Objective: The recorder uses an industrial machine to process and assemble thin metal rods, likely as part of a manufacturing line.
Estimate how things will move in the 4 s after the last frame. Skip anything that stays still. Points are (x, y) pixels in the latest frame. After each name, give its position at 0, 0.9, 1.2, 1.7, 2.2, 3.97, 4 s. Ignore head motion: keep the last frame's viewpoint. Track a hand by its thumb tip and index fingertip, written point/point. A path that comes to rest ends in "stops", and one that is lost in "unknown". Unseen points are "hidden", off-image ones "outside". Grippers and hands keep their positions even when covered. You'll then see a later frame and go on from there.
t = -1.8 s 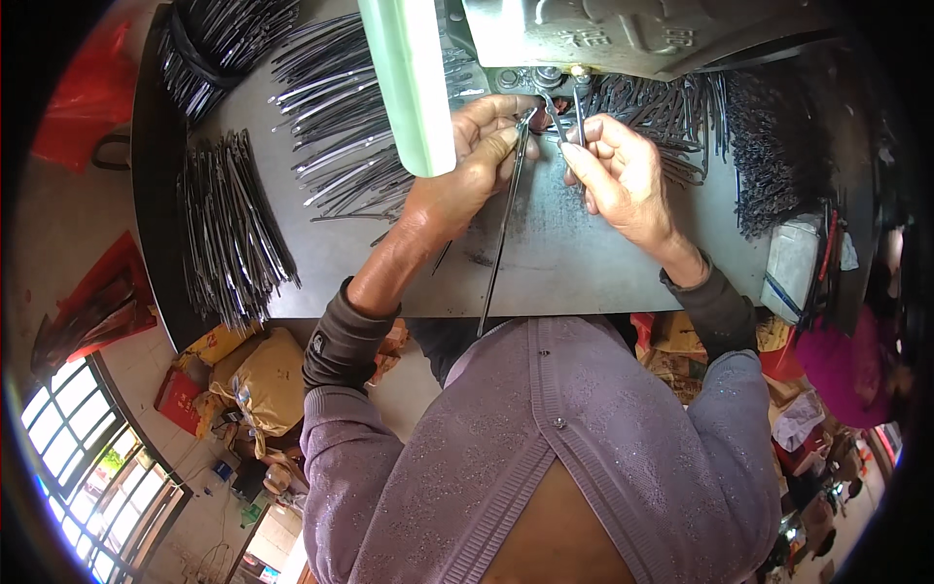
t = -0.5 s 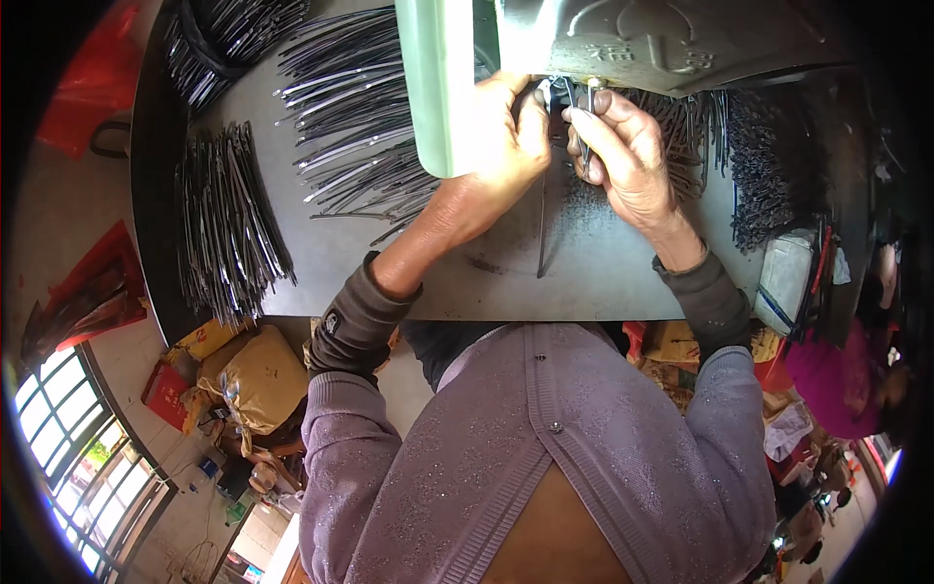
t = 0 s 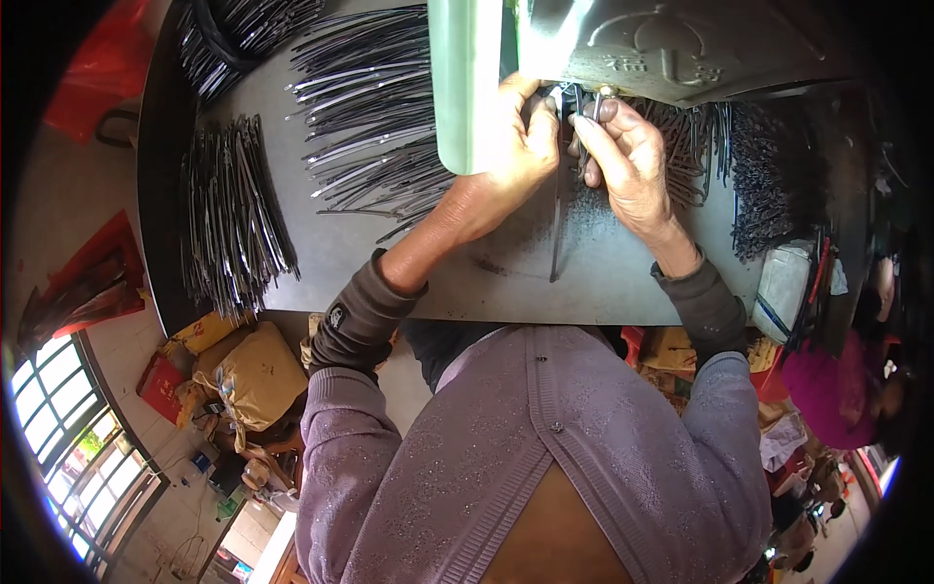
long black metal umbrella rib: (559, 190) (563, 188) (537, 188) (547, 186) (548, 184) (504, 183) (503, 181)
short hinged metal strut: (593, 134) (592, 135) (600, 142) (603, 144) (594, 138) (573, 164) (571, 160)
left hand: (546, 103)/(559, 91) (554, 101)/(559, 108) (548, 100)/(551, 104) (562, 91)/(559, 104) (559, 88)/(555, 98) (494, 181)/(507, 196) (490, 181)/(503, 196)
right hand: (579, 124)/(577, 125) (581, 123)/(576, 127) (593, 115)/(578, 125) (587, 139)/(577, 144) (576, 135)/(567, 140) (594, 141)/(565, 150) (589, 138)/(558, 143)

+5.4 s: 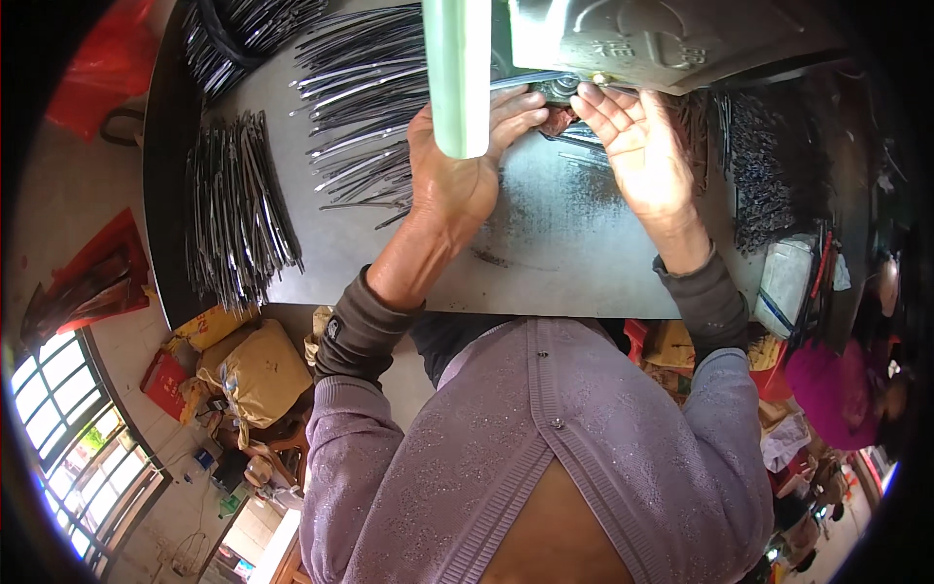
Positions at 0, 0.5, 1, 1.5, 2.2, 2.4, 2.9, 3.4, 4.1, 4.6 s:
long black metal umbrella rib: (546, 77) (539, 77) (578, 108) (541, 197) (523, 186) (522, 186) (521, 195) (523, 187) (532, 185) (551, 181)
thin black wire rod: hidden hidden hidden hidden (603, 153) (608, 203) (610, 203) (604, 192) (579, 192) (600, 188)
left hand: (476, 82)/(488, 88) (473, 83)/(497, 90) (470, 78)/(484, 81) (517, 126)/(526, 136) (546, 122)/(548, 121) (552, 123)/(550, 114) (554, 119)/(548, 94) (561, 104)/(558, 84) (570, 105)/(566, 93) (576, 87)/(551, 68)
right hand: (655, 88)/(609, 76) (654, 92)/(609, 85) (664, 153)/(642, 150) (758, 151)/(760, 144) (586, 135)/(584, 126) (575, 118)/(572, 123) (573, 114)/(564, 118) (584, 100)/(570, 100) (571, 140)/(562, 180) (579, 122)/(576, 163)

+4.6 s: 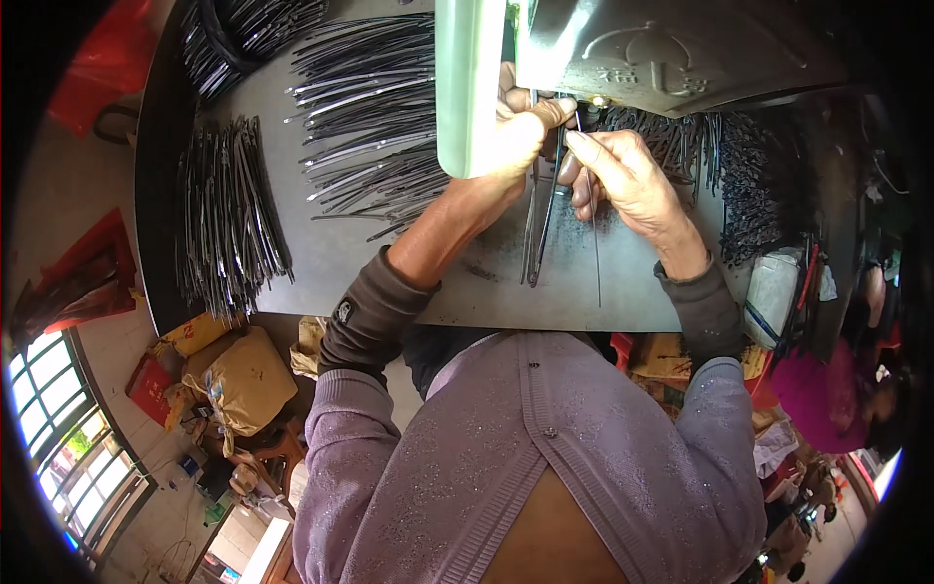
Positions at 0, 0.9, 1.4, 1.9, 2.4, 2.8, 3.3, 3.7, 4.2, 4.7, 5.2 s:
long black metal umbrella rib: (544, 197) (312, 207) hidden hidden hidden hidden hidden hidden hidden hidden hidden
thin black wire rod: (593, 204) (313, 222) hidden hidden hidden hidden hidden hidden hidden hidden hidden
short thin black metal link: (459, 228) (459, 228) (474, 219) (534, 127) (541, 125) (550, 107) (549, 105) (572, 110) (551, 210) (556, 224) (560, 215)
short grooved metal strut: hidden (575, 177) (594, 163) (577, 174) (581, 169) (583, 149) (579, 145) (595, 147) (542, 175) (558, 196) (582, 200)
left hand: (572, 104)/(548, 84) (342, 111)/(334, 85) (468, 224)/(471, 221) (528, 139)/(534, 115) (529, 139)/(541, 121) (529, 115)/(544, 105) (529, 115)/(545, 99) (550, 157)/(558, 97) (433, 151)/(439, 138) (459, 127)/(463, 119) (485, 140)/(489, 136)
right hand: (574, 139)/(569, 180) (596, 194)/(600, 190) (603, 178)/(603, 167) (571, 161)/(565, 150) (575, 143)/(567, 138) (583, 121)/(570, 116) (580, 122)/(566, 114) (587, 112)/(569, 112) (544, 169)/(537, 192) (562, 196)/(541, 191) (578, 209)/(571, 196)

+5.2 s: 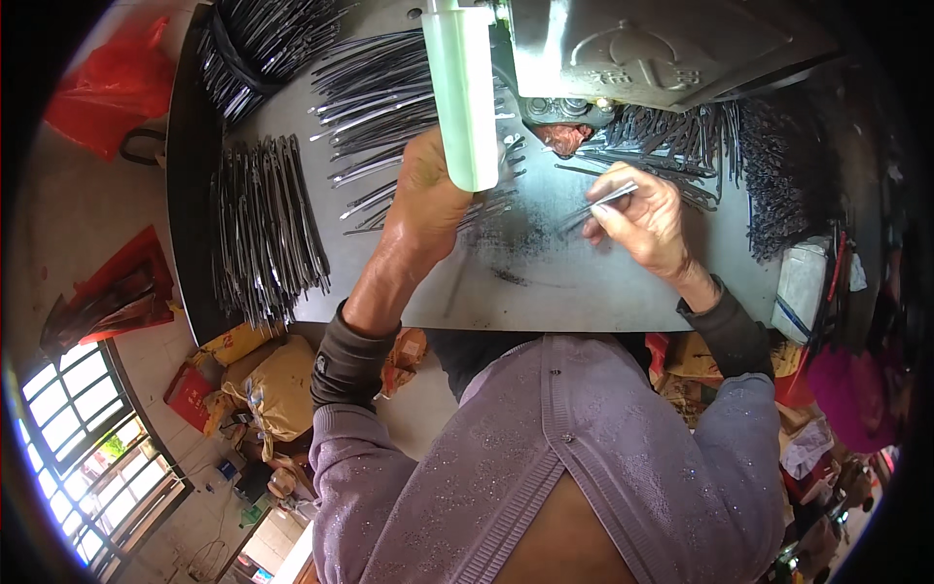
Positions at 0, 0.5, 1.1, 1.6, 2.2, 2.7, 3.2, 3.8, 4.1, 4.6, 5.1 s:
short thin black metal link: (584, 218) (605, 224) (576, 160) (578, 150) (588, 125) (586, 140) (590, 142) (590, 141) hidden hidden hidden
short grooved metal strut: (604, 201) (614, 231) (591, 165) (595, 155) (603, 146) (600, 150) (606, 147) (605, 152) (622, 165) (590, 178) (554, 164)
long black metal umbrella rib: (474, 197) (498, 239) (502, 233) (505, 230) (542, 184) (556, 200) (572, 194) (582, 197) (576, 201) (530, 200) (511, 194)
left hand: (503, 148)/(507, 144) (524, 151)/(528, 148) (544, 156)/(555, 149) (555, 139)/(559, 132) (567, 102)/(573, 101) (558, 114)/(564, 112) (577, 98)/(581, 105) (571, 97)/(567, 110) (577, 161)/(567, 183) (519, 193)/(535, 211) (500, 193)/(510, 202)
right hand: (601, 210)/(593, 198) (619, 234)/(621, 224) (583, 179)/(591, 189) (587, 163)/(586, 173) (593, 128)/(588, 136) (591, 132)/(582, 139) (591, 154)/(594, 168) (594, 144)/(590, 153) (620, 162)/(606, 166) (610, 157)/(579, 157) (587, 132)/(542, 131)

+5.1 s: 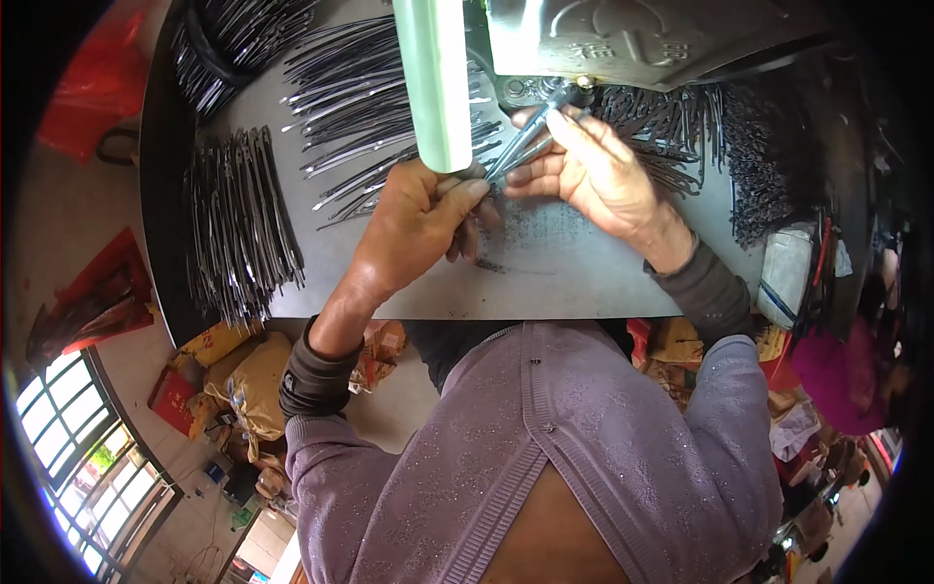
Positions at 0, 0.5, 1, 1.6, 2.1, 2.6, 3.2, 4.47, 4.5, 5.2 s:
short grooved metal strut: (534, 147) (586, 84) (583, 84) hidden hidden hidden hidden hidden hidden hidden
long black metal umbrella rib: (489, 178) (534, 79) (536, 83) (532, 80) (531, 80) (595, 126) (573, 226) (513, 209) (514, 211) (497, 223)
thin black wire rod: hidden hidden hidden hidden hidden hidden hidden (747, 226) (747, 226) (685, 237)
thin black wire rod: hidden hidden hidden hidden hidden hidden hidden (670, 208) (682, 213) (565, 177)
left hand: (477, 177)/(488, 186) (484, 80)/(502, 85) (476, 90)/(490, 95) (477, 85)/(490, 88) (481, 89)/(493, 91) (489, 100)/(504, 101) (546, 158)/(553, 167) (507, 144)/(513, 147) (508, 143)/(514, 146) (484, 147)/(498, 145)
right hand: (568, 114)/(522, 114) (663, 87)/(616, 76) (652, 91)/(605, 83) (650, 94)/(604, 80) (644, 90)/(604, 80) (687, 155)/(676, 152) (755, 142)/(761, 133) (681, 262)/(694, 258) (719, 267)/(725, 269) (656, 262)/(648, 247)

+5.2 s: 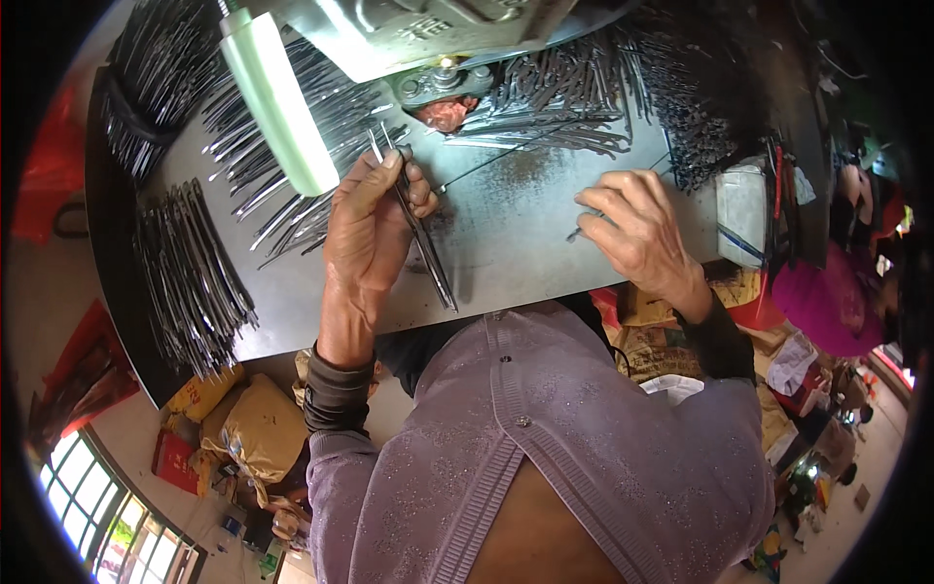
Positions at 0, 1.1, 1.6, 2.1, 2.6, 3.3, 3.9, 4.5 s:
long black metal umbrella rib: (417, 228) (429, 208) (433, 191) (431, 199) (453, 180) (462, 169) stops
thin black wire rod: (620, 196) (541, 186) (543, 173) (526, 156) (503, 181) (504, 173) (512, 168) (516, 173)
left hand: (388, 156)/(403, 151) (444, 124)/(434, 100) (454, 96)/(447, 73) (452, 97)/(447, 82) (464, 78)/(459, 80) stops
right hand: (596, 229)/(583, 215) (468, 107)/(466, 109) (482, 81)/(471, 89) (481, 88)/(480, 117) (475, 120)/(479, 161) (475, 119)/(487, 157) (476, 121)/(492, 154) (477, 123)/(495, 155)

